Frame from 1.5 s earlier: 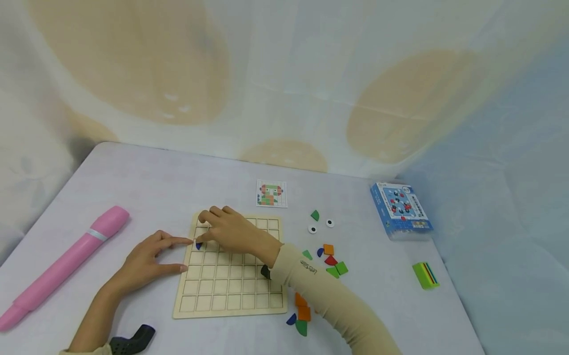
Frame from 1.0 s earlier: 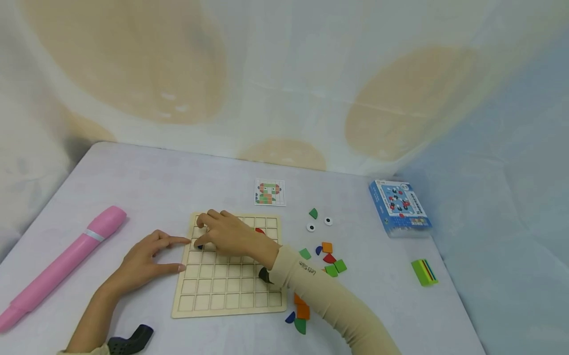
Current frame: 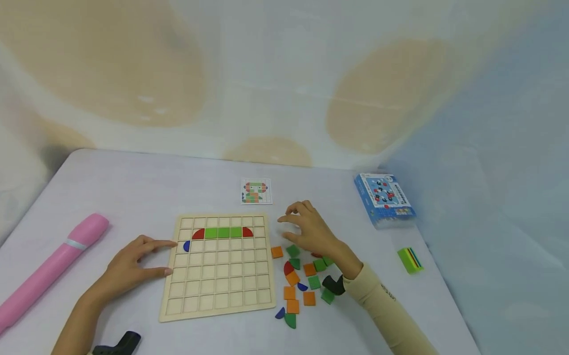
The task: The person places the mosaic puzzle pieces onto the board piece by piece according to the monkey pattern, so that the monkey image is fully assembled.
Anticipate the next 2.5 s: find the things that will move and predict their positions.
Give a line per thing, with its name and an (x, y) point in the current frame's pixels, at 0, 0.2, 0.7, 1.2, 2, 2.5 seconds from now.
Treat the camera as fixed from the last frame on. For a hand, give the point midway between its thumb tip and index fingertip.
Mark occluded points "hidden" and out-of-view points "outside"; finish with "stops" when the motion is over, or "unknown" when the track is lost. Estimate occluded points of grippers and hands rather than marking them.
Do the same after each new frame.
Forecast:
orange square tile: (276, 252) (276, 252) (276, 252) (246, 238) (196, 245) (196, 245)
right hand: (281, 228) (287, 238) (279, 253) (249, 241) (201, 246) (198, 246)

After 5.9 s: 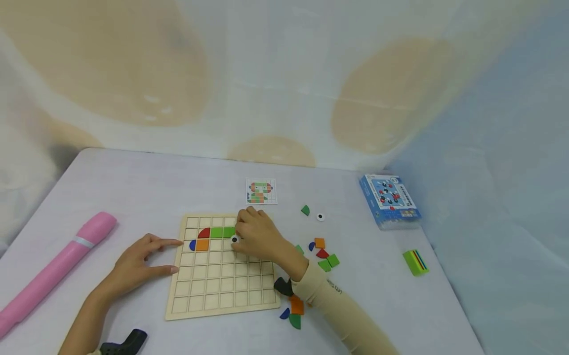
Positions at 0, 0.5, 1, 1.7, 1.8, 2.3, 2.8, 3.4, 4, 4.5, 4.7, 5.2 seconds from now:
round white eye tile: (235, 240) (216, 244) stops
round white eye tile: (320, 216) (320, 216) (320, 216) (320, 216) (320, 216) (320, 216) (320, 216) (319, 216) (268, 228) (241, 243) stops
right hand: (239, 242) (220, 247) (219, 248) (221, 249) (224, 248) (294, 224) (323, 216) (318, 218) (270, 229) (243, 244) stops

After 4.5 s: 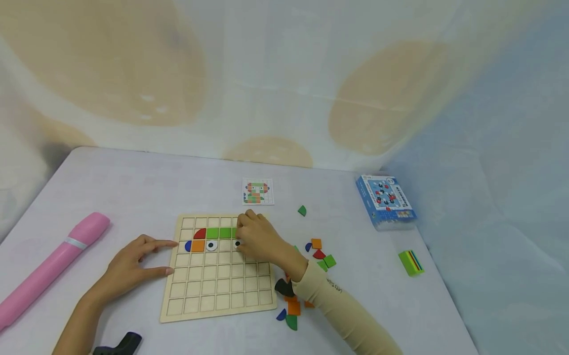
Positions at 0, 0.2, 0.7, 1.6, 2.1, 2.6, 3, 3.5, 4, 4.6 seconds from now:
orange square tile: (317, 244) (317, 244) (317, 244) (316, 243) (316, 243) (302, 240) (259, 242) (250, 244) stops
right hand: (239, 245) (238, 246) (237, 243) (319, 244) (318, 244) (304, 242) (261, 243) (252, 244) (253, 242) (307, 244)

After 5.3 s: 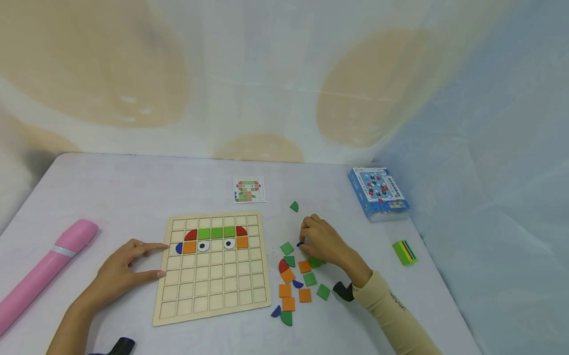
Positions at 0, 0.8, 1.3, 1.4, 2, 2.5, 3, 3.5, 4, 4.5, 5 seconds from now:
blue semicircle tile: (300, 244) (254, 238) stops
red quarter-circle tile: (312, 250) (312, 250) (312, 250) (312, 250) hidden hidden (313, 249) (312, 249) (295, 245) (236, 253) (194, 260)
right hand: (302, 246) (258, 243) (258, 242) (257, 242) (271, 237) (301, 242) (312, 252) (313, 251) (297, 249) (238, 255) (198, 264)

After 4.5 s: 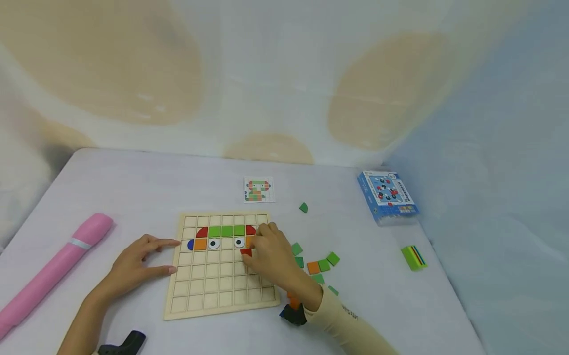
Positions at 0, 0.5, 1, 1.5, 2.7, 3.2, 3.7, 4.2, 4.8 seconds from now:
red quarter-circle tile: (246, 251) (205, 257) (196, 256) stops
right hand: (249, 254) (209, 262) (203, 259) (207, 260) (210, 257) (269, 254) (303, 253) (321, 256) (329, 265)

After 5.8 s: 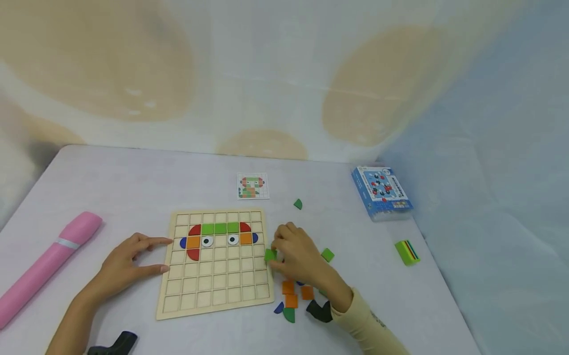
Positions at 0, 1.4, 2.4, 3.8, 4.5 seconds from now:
light green square tile: (270, 255) (206, 255) stops
darker green square tile: (290, 245) (290, 245) (290, 245) (259, 250) (234, 252)
right hand: (274, 256) (213, 248) (297, 246) (263, 250) (239, 252)

